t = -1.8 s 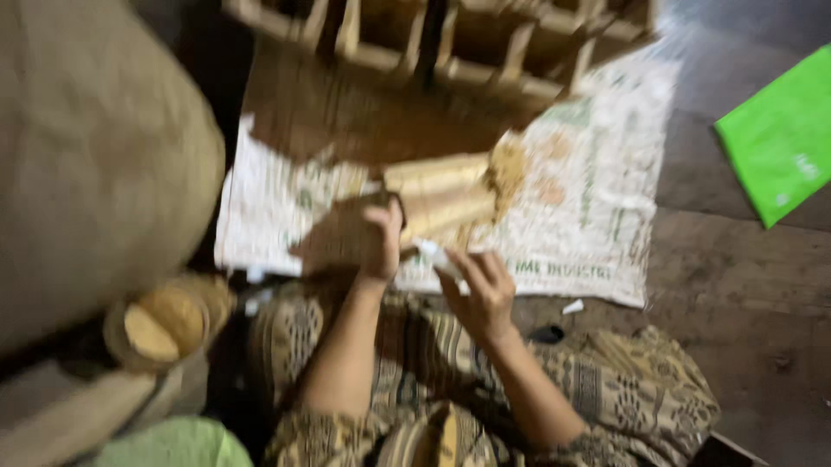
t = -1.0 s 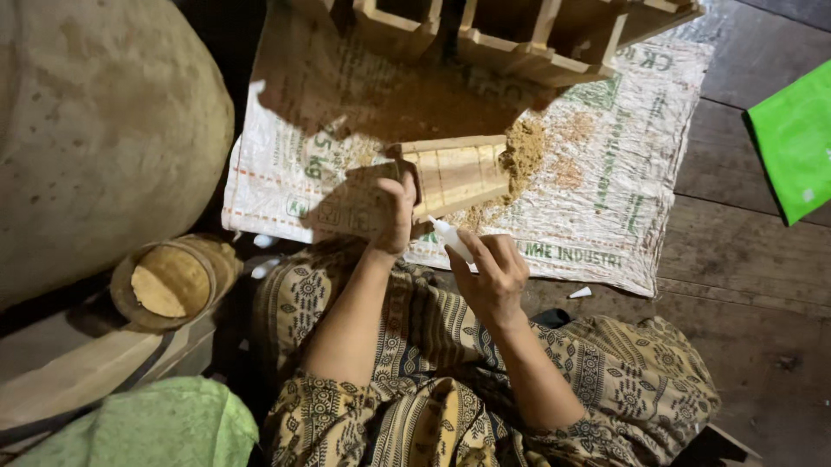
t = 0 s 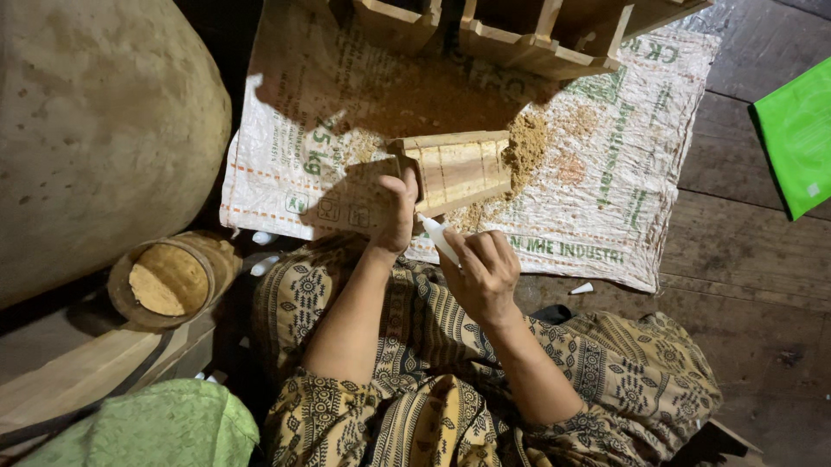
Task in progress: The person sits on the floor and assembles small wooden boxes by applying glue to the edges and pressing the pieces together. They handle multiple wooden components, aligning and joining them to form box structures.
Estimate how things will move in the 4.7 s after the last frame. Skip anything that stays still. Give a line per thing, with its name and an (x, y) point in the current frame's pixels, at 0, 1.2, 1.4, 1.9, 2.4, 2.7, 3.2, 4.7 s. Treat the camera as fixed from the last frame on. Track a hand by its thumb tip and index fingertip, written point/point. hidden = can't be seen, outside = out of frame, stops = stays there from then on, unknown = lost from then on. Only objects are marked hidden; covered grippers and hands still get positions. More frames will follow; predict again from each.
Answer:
small tapered wooden box: (454, 171) (454, 174) (456, 175) (451, 176) (454, 176) (452, 176) (459, 181) (371, 146)
small white glue bottle: (441, 241) (468, 231) (475, 229) (487, 225) (501, 222) (510, 220) (528, 221) hidden
left hand: (402, 179)/(419, 162) (402, 181)/(418, 173) (405, 169)/(430, 157) (396, 190)/(412, 178) (408, 183)/(427, 162) (392, 182)/(419, 156) (375, 186)/(415, 150) (407, 160)/(406, 146)
right hand: (446, 245)/(448, 237) (468, 235)/(474, 231) (474, 234)/(480, 228) (486, 230)/(493, 224) (499, 225)/(506, 219) (507, 223)/(514, 218) (525, 222)/(537, 217) unknown

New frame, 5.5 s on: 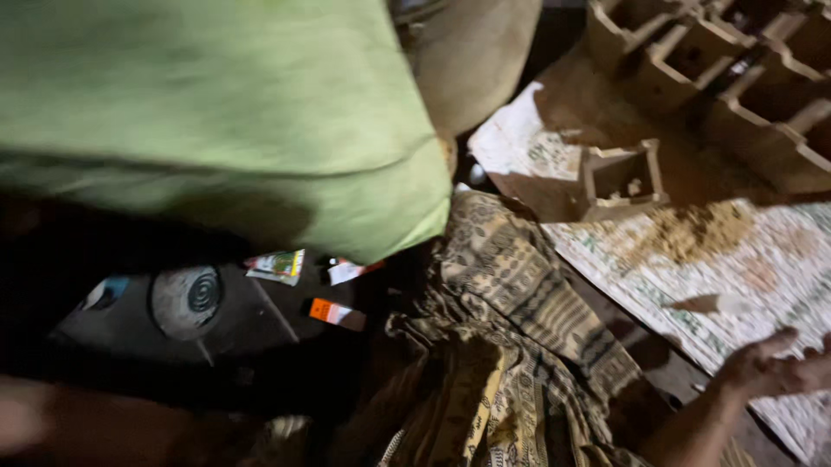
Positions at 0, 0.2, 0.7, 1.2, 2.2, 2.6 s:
clear eyeglasses: hidden hidden hidden hidden (627, 323) (671, 362)
left hand: (459, 273)/(489, 228) (402, 272)/(423, 232) (451, 242)/(473, 227) (512, 282)/(531, 281) (616, 285)/(634, 292) (637, 323)/(651, 323)
right hand: (797, 331)/(827, 342) (786, 315)/(787, 331) (780, 347)/(808, 338) (775, 321)/(798, 314) (665, 341)/(654, 337) (694, 389)/(686, 384)

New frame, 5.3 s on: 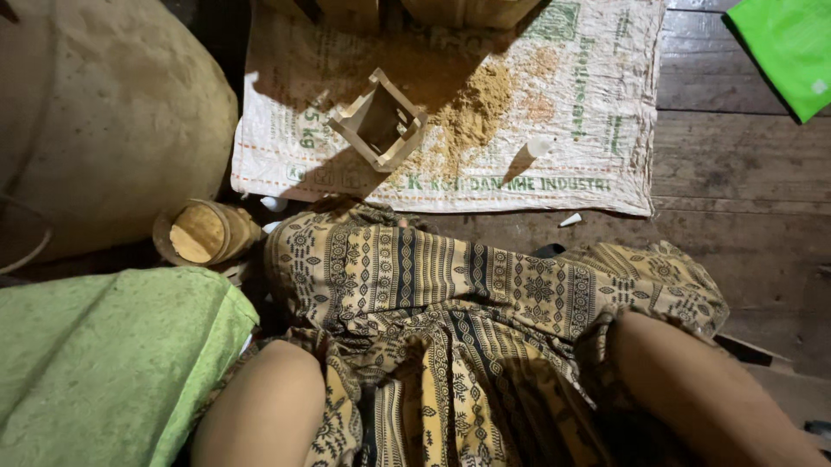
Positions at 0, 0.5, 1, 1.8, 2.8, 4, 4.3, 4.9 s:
small tapered wooden box: (378, 122) (378, 122) (378, 122) (362, 116) (391, 127) (389, 126) (392, 133) (401, 138)

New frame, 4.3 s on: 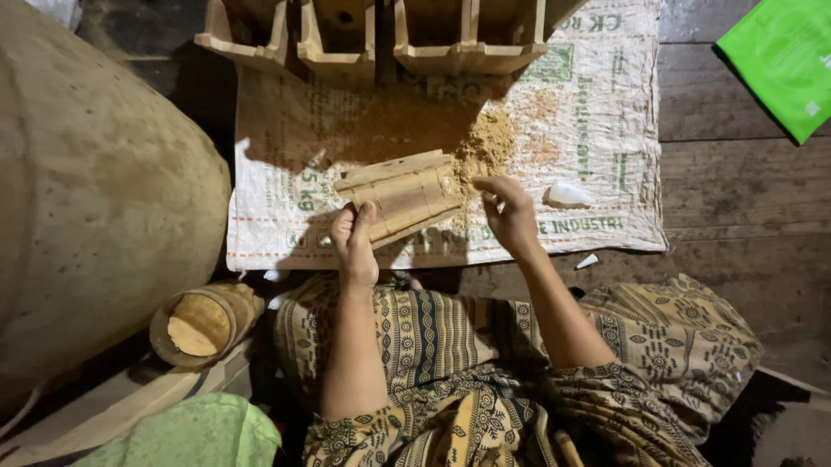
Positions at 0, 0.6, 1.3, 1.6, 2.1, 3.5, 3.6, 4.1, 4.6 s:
small tapered wooden box: (400, 197) (409, 201) (411, 211) (400, 210) (371, 178) (437, 214) stops
left hand: (369, 203)/(372, 213) (308, 206)/(355, 201) (365, 223)/(365, 211) (361, 219)/(360, 213) (405, 203)/(406, 199) (438, 264)/(393, 164) (439, 262)/(392, 156) (443, 258)/(394, 156) (443, 258)/(403, 158)
right hand: (482, 193)/(471, 181) (452, 215)/(459, 209) (507, 162)/(476, 196) (473, 178)/(475, 162) (473, 171)/(473, 159) (475, 185)/(474, 179) (472, 185)/(471, 178) (469, 179)/(468, 167) (469, 178)/(467, 171)

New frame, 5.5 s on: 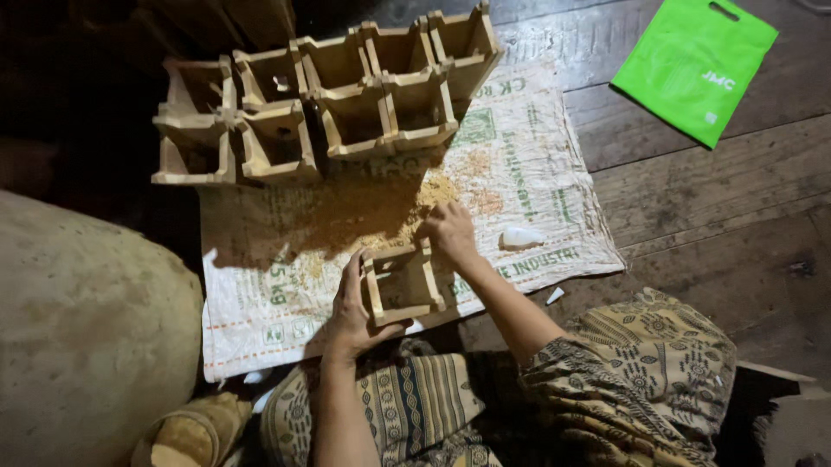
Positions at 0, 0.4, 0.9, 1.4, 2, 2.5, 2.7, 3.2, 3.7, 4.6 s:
small tapered wooden box: (403, 283) (402, 269) (398, 273) (408, 268) (408, 266) (395, 271) (407, 263) (375, 262) stops
left hand: (408, 327)/(363, 245) (416, 311)/(364, 242) (411, 297)/(362, 241) (410, 291)/(365, 239) (413, 299)/(366, 241) (413, 306)/(390, 255) (410, 304)/(369, 236) (392, 284)/(324, 239) (392, 295)/(327, 239) (393, 300)/(328, 240)
right hand: (426, 223)/(426, 231) (442, 209)/(446, 211) (382, 246)/(381, 250) (376, 242)/(374, 239) (373, 242)/(373, 231) (360, 230)/(376, 231) (399, 207)/(402, 191) (433, 250)/(434, 239) (441, 251)/(439, 252) (441, 268)/(420, 264)

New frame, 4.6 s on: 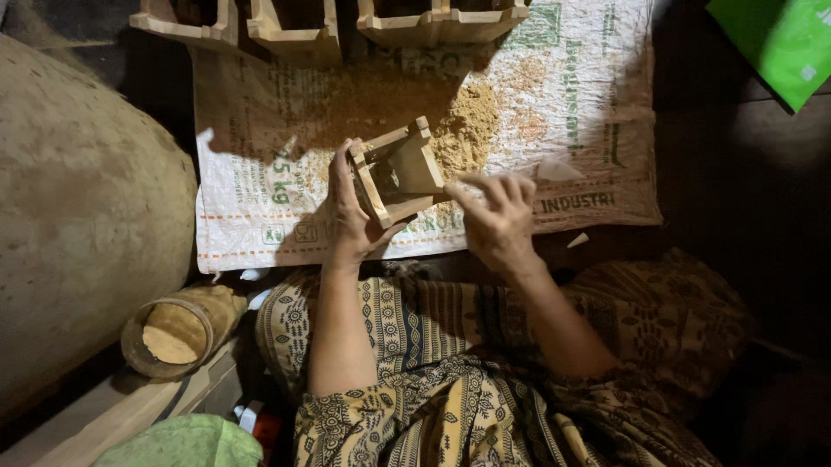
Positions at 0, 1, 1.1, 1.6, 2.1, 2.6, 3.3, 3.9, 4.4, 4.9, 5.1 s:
small tapered wooden box: (397, 174) (403, 166) (404, 165) (414, 165) (414, 165) (401, 163) (415, 165) (417, 165) (415, 166) stops
left hand: (413, 223)/(347, 142) (417, 220)/(345, 141) (421, 221)/(348, 140) (430, 205)/(368, 135) (430, 204)/(370, 136) (420, 213)/(353, 138) (430, 203)/(367, 137) (423, 201)/(369, 137) (420, 202)/(370, 138) (418, 209)/(362, 137) (404, 184)/(363, 139)
right hand: (470, 196)/(448, 188) (464, 163)/(465, 159) (458, 167)/(465, 167) (441, 197)/(442, 202) (446, 207)/(412, 206) (490, 157)/(490, 150) (437, 191)/(435, 195) (432, 213)/(413, 216) (435, 209)/(402, 207) (437, 220)/(402, 222) (437, 217)/(405, 222)

